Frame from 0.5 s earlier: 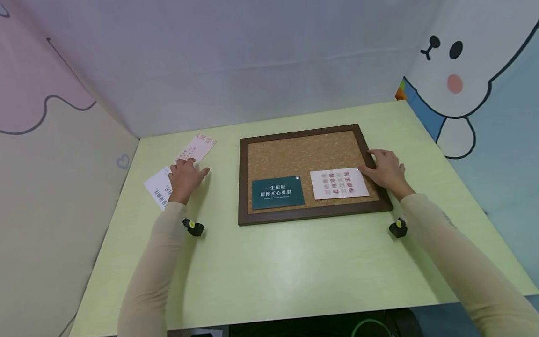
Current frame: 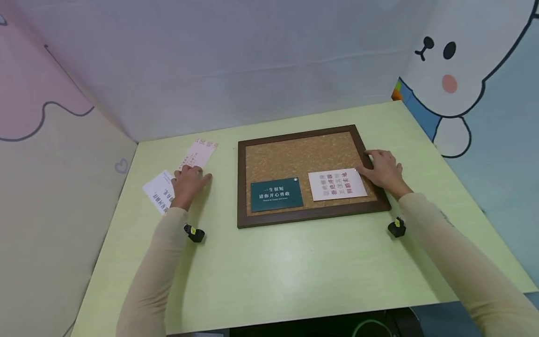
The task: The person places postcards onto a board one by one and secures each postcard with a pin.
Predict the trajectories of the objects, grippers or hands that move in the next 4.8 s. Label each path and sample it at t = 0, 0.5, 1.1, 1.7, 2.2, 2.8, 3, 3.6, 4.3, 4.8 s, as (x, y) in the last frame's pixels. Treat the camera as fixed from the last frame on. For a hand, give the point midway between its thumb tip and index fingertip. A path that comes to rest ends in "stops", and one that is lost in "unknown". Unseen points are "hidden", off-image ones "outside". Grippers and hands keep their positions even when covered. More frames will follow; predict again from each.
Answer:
pink postcard with red text: (197, 155) (196, 158) (197, 156) (200, 157) (196, 153) (219, 144) (236, 145) (267, 158) (270, 159) (272, 160)
left hand: (203, 173) (185, 172) (184, 170) (177, 166) (172, 158) (196, 150) (211, 147) (244, 149) (249, 150) (254, 151)

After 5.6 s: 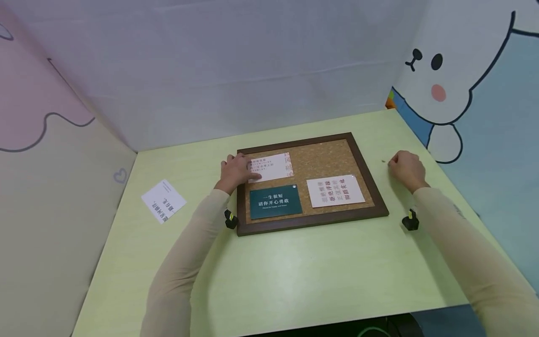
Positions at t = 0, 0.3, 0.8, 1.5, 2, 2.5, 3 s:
small thumbtack: hidden hidden hidden hidden hidden (393, 164) (383, 155)
right hand: (393, 164) (395, 163) (397, 164) (398, 163) (398, 165) (397, 161) (383, 154)

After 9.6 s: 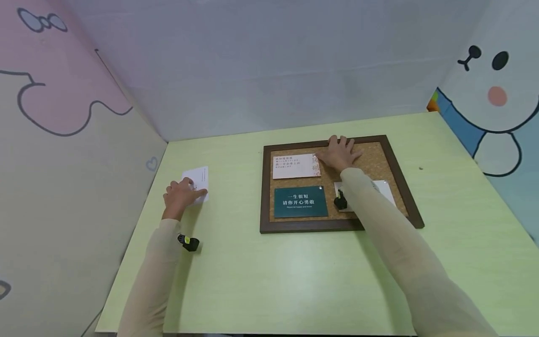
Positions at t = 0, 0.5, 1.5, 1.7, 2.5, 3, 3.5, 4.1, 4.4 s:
white postcard with dark text: (195, 183) (195, 185) (196, 182) (197, 183) (201, 179) (200, 176) (218, 162) (250, 149) (268, 147)
left hand: (195, 189) (192, 205) (182, 199) (183, 200) (181, 192) (179, 187) (195, 172) (227, 157) (244, 152)
right hand: (322, 148) (323, 147) (322, 148) (323, 148) (323, 147) (323, 147) (355, 141) (413, 148) (431, 151)

